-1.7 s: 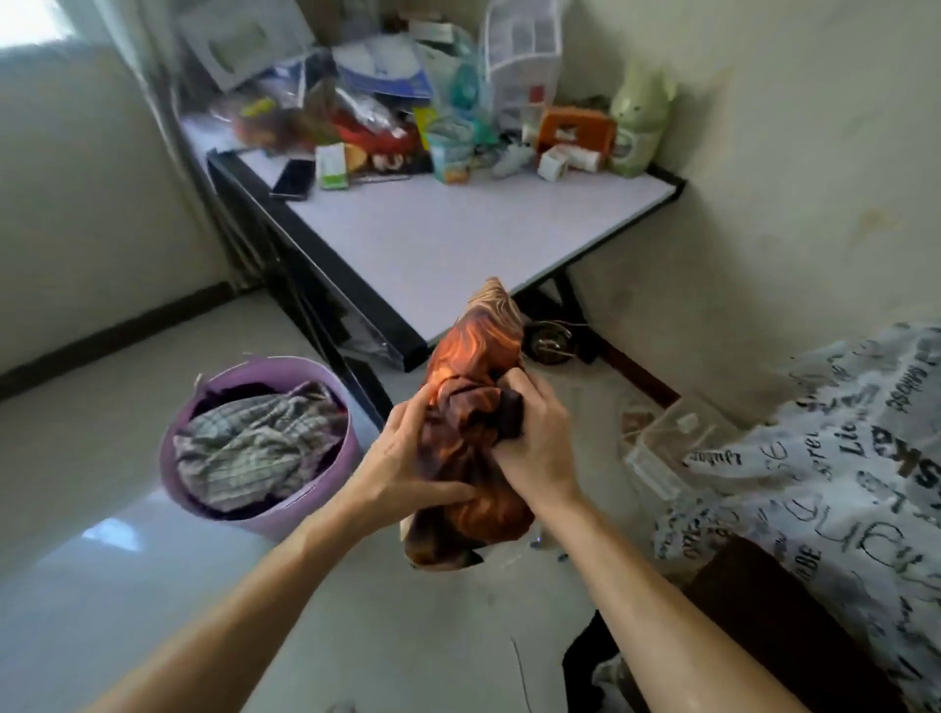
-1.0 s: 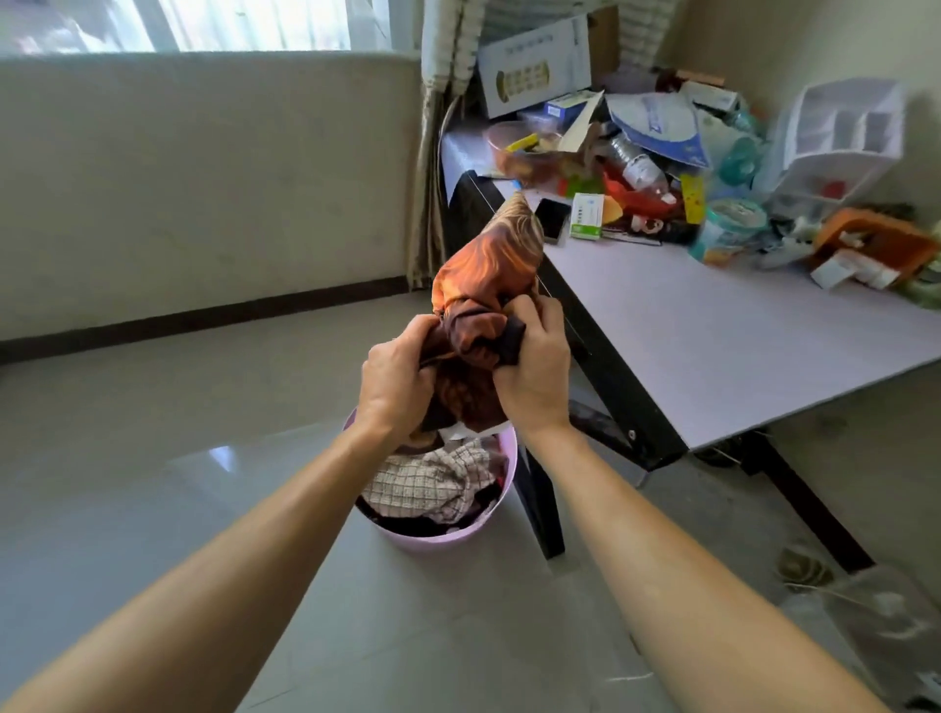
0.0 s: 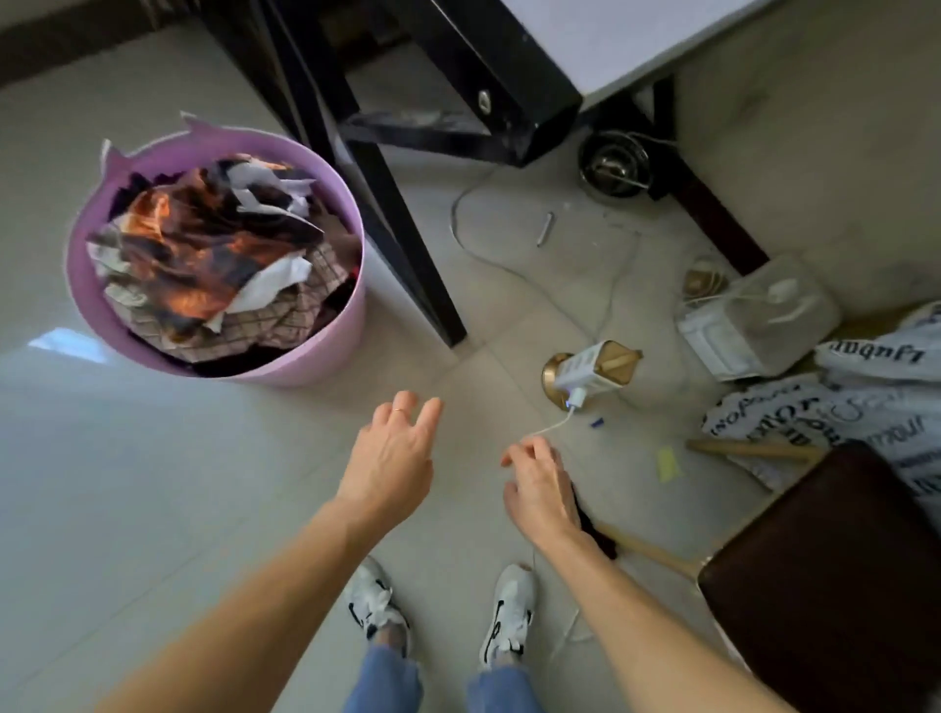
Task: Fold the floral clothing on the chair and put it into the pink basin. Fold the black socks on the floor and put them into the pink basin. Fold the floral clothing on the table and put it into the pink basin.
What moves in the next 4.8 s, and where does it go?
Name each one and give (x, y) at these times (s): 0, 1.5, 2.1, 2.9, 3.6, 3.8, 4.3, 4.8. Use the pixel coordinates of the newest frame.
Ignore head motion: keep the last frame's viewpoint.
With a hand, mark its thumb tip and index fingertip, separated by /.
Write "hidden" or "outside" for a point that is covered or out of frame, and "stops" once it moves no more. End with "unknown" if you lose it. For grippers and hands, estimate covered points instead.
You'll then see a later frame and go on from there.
black socks: (594, 532) (525, 518) (351, 328) (195, 301) stops
left hand: (417, 457)/(433, 400) (535, 522)/(544, 477) (289, 362)/(267, 305) unknown
right hand: (516, 484)/(503, 465) (542, 530)/(542, 501) (351, 357)/(320, 322) unknown

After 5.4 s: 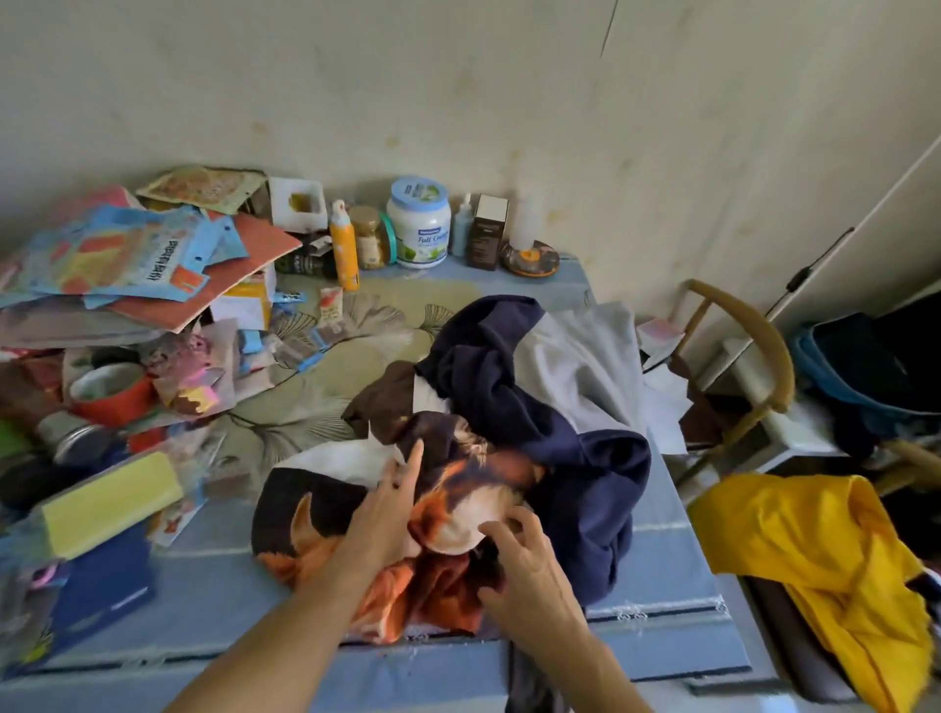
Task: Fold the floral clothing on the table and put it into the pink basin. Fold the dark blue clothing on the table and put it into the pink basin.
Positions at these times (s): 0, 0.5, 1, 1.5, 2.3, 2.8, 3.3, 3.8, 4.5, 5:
orange floral garment with white lining: (404, 537) (441, 533) (422, 477) (420, 562) outside hidden hidden hidden hidden hidden
left hand: (414, 545)/(414, 438) (429, 498)/(464, 478) (412, 484)/(422, 423) (435, 633)/(456, 512) outside unknown
right hand: (490, 588)/(478, 525) (442, 528)/(473, 461) (462, 429)/(439, 408) (428, 610)/(461, 528) outside unknown

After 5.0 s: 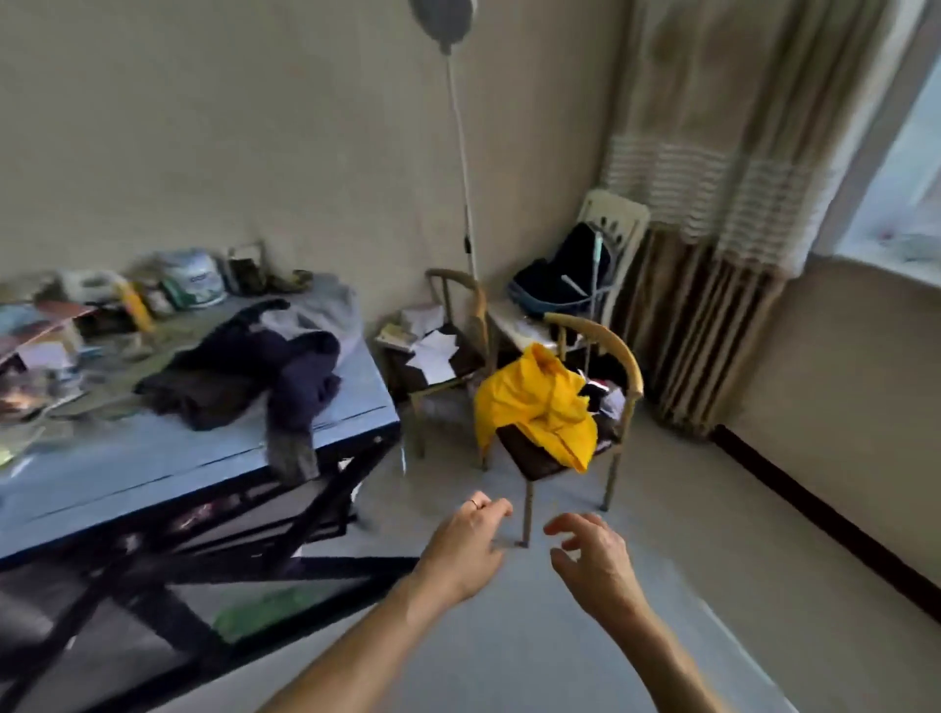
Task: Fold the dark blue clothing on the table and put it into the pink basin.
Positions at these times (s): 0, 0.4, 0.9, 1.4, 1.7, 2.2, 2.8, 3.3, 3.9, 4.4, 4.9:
dark blue and grey garment: (287, 353) (287, 353) (287, 353) (270, 334) (257, 326) (232, 368) (245, 383) (261, 395) (265, 397) (363, 359) (694, 613)
left hand: (496, 540)/(511, 506) (314, 499)/(317, 469) (233, 391)/(233, 371) (254, 338)/(220, 282) (219, 290)/(218, 286) (153, 300)/(178, 298) (202, 356)/(201, 308) (215, 367)/(249, 331) (243, 350)/(252, 341) (332, 315)/(352, 290) (682, 566)/(765, 528)
right hand: (555, 558)/(542, 538) (361, 469)/(351, 443) (262, 373)/(307, 342) (267, 294)/(243, 285) (245, 287)/(219, 263) (200, 350)/(215, 348) (220, 387)/(240, 335) (233, 365)/(263, 332) (248, 362)/(272, 331) (347, 358)/(376, 324) (697, 649)/(779, 636)

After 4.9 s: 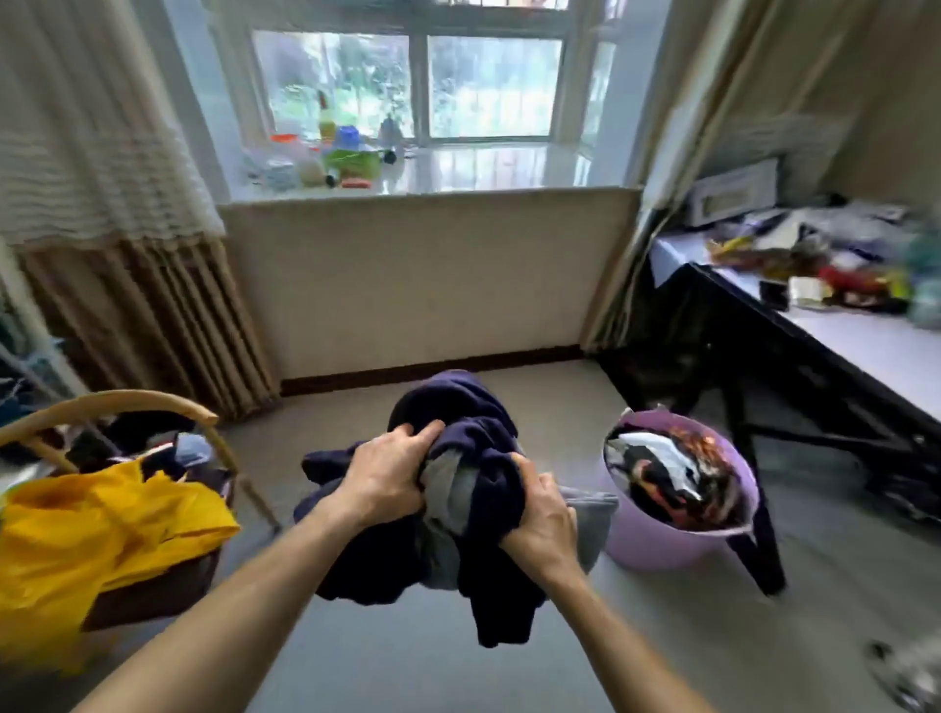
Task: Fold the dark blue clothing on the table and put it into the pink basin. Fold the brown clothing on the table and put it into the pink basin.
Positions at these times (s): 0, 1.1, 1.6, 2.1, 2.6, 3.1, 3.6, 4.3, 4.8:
dark blue and grey garment: (453, 497) (727, 418) (683, 463) stops
left hand: (439, 481)/(445, 408) (756, 362)/(734, 356) (704, 368)/(691, 360) (627, 375)/(618, 367) outside outside outside unknown
right hand: (489, 510)/(502, 452) (809, 377)/(783, 347) (734, 387)/(713, 378) (638, 367)/(624, 360) (290, 655)/(250, 661) outside outside unknown

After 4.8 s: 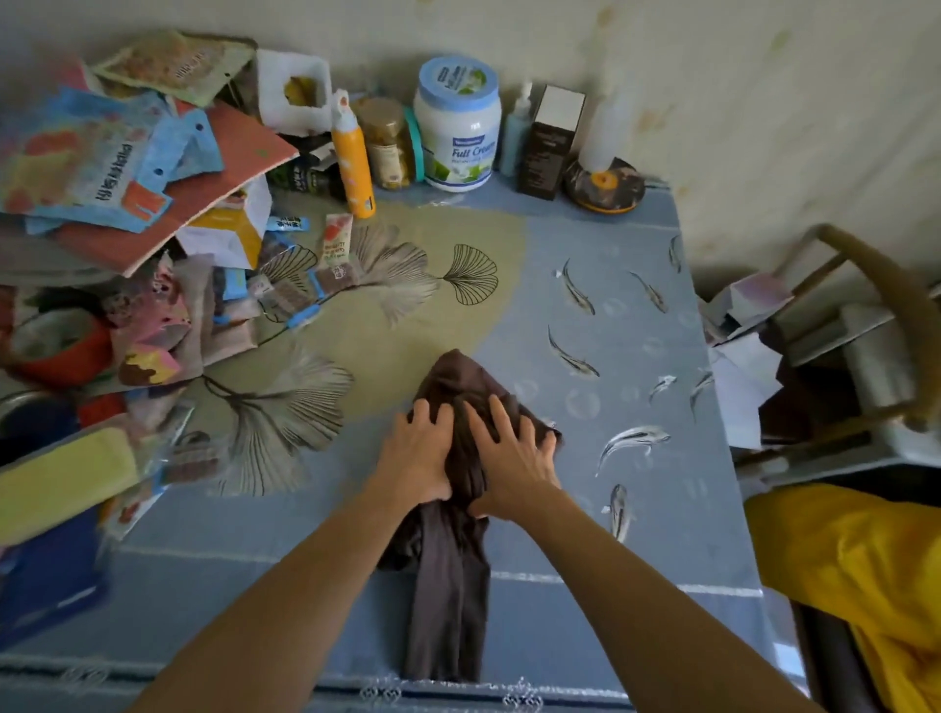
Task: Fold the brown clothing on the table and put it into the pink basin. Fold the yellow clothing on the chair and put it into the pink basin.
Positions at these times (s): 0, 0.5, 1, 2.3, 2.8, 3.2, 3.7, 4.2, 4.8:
brown garment: (459, 470) (625, 590) outside hidden outside outside stops
left hand: (449, 490)/(443, 408) (669, 669)/(730, 630) unknown
right hand: (473, 507)/(468, 400) outside/(766, 606) unknown

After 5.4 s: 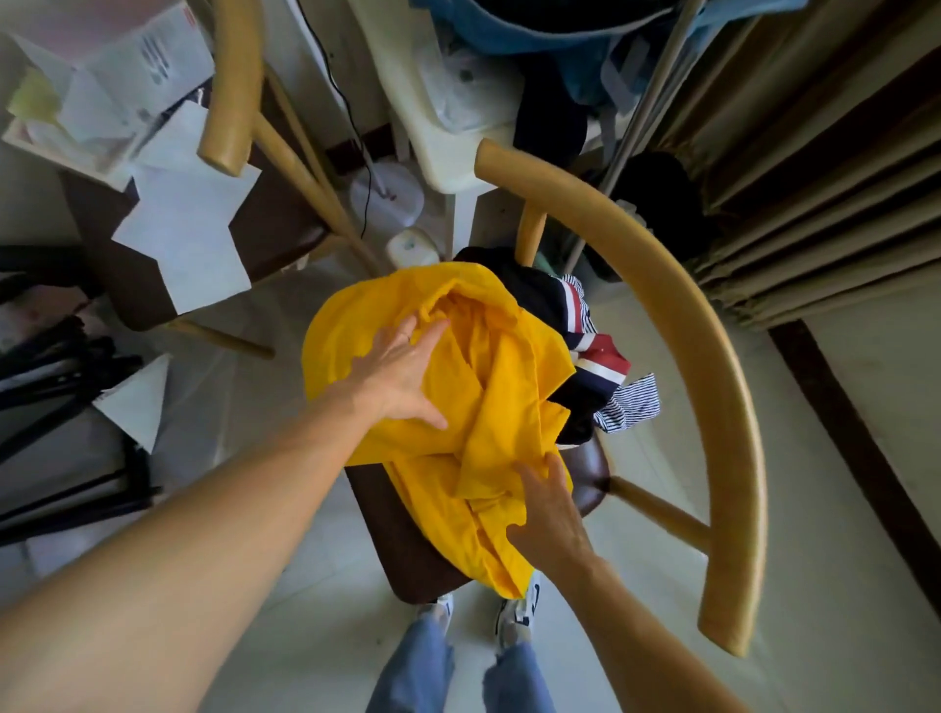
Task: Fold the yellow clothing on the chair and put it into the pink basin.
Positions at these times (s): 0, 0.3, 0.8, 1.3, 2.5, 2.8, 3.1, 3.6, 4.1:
yellow garment: (448, 404) (440, 404) (448, 412) (431, 384) (478, 481) (653, 700) outside outside outside
left hand: (446, 428)/(443, 318) (475, 523)/(444, 404) (435, 474)/(444, 406) (428, 453)/(432, 379) (471, 521)/(470, 499) outside outside unknown
right hand: (512, 517)/(512, 462) (464, 462)/(455, 413) (493, 552)/(477, 453) (445, 386)/(410, 315) (540, 631)/(541, 591) outside outside unknown

